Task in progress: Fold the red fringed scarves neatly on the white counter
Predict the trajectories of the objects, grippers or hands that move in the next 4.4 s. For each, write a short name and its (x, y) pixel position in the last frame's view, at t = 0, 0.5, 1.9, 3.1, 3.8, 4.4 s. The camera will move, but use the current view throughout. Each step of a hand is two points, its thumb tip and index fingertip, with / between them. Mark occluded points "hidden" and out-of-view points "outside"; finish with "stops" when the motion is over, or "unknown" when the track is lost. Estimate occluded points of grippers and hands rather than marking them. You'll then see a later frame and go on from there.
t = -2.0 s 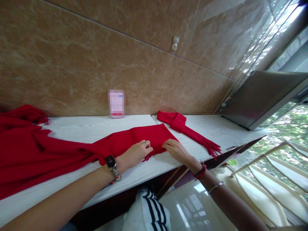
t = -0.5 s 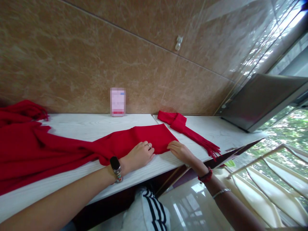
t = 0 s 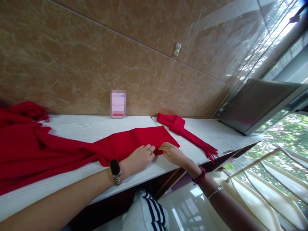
left hand: (150, 157)/(152, 156) (152, 161)/(152, 156) (155, 164)/(151, 155) (154, 164)/(152, 155) (154, 166)/(152, 154) (147, 150)/(148, 141)
right hand: (164, 151)/(157, 151) (161, 150)/(151, 149) (142, 129)/(139, 129) (141, 129)/(139, 129) (146, 128)/(144, 128) (148, 136)/(144, 130)

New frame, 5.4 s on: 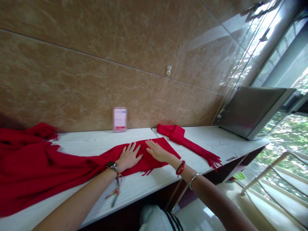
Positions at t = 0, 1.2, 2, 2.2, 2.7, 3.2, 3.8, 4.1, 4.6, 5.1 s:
left hand: (143, 155)/(140, 146) (143, 157)/(141, 148) (143, 157)/(141, 147) (143, 162)/(142, 151) (136, 164)/(140, 162) (137, 162)/(138, 163) (139, 167)/(141, 169) (147, 171)/(147, 165) (144, 169)/(144, 169) (141, 168)/(143, 169)
right hand: (150, 150)/(147, 142) (158, 142)/(158, 136) (161, 150)/(160, 145) (153, 151)/(151, 144) (157, 164)/(151, 159) (157, 162)/(152, 160) (159, 159)/(156, 163) (158, 159)/(155, 161) (158, 164)/(155, 166) (157, 163)/(155, 166)

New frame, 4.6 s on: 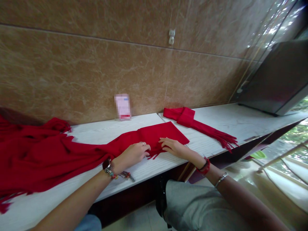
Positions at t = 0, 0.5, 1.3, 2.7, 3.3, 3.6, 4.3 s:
left hand: (149, 153)/(150, 153) (147, 153)/(149, 153) (149, 154)/(151, 155) (152, 162)/(154, 150) unknown
right hand: (163, 148)/(161, 150) (163, 147)/(161, 149) (166, 148)/(163, 151) (169, 137)/(167, 130) (166, 130)/(163, 124) (145, 136)/(141, 130) (153, 140)/(148, 135)

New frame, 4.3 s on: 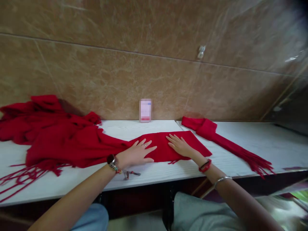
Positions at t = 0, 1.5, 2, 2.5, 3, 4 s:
long red fringed scarf: (131, 144) (126, 150) (127, 151) (126, 151) (128, 151) (134, 149)
left hand: (153, 160)/(156, 147) (37, 120)/(41, 116) (53, 134)/(51, 125) unknown
right hand: (170, 145)/(165, 138) (129, 151)/(125, 142) (130, 151)/(126, 140) (130, 151)/(125, 140) (134, 142)/(128, 135) (159, 151)/(154, 142)

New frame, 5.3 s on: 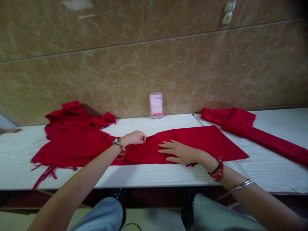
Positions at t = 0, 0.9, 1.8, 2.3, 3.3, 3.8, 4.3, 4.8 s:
left hand: (141, 142)/(144, 143) (139, 145)/(142, 140) (140, 136)/(141, 134) (145, 134)/(145, 133) (146, 135)/(148, 130) (134, 156)/(141, 156) unknown

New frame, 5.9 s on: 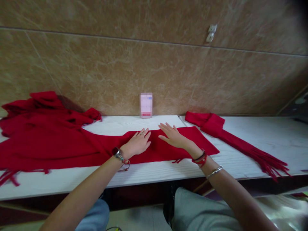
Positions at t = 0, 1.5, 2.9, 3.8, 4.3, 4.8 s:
long red fringed scarf: (126, 141) (125, 143) (123, 149) (123, 149) (121, 149) (120, 149)
left hand: (149, 143)/(150, 134) (150, 140)/(148, 132) (55, 129)/(62, 130) (32, 154)/(45, 148) (76, 158)/(85, 158) (77, 164)/(85, 161)
right hand: (158, 138)/(156, 128) (179, 133)/(178, 126) (140, 150)/(136, 143) (140, 150)/(136, 142) (139, 152)/(133, 149) (135, 159)/(126, 152)

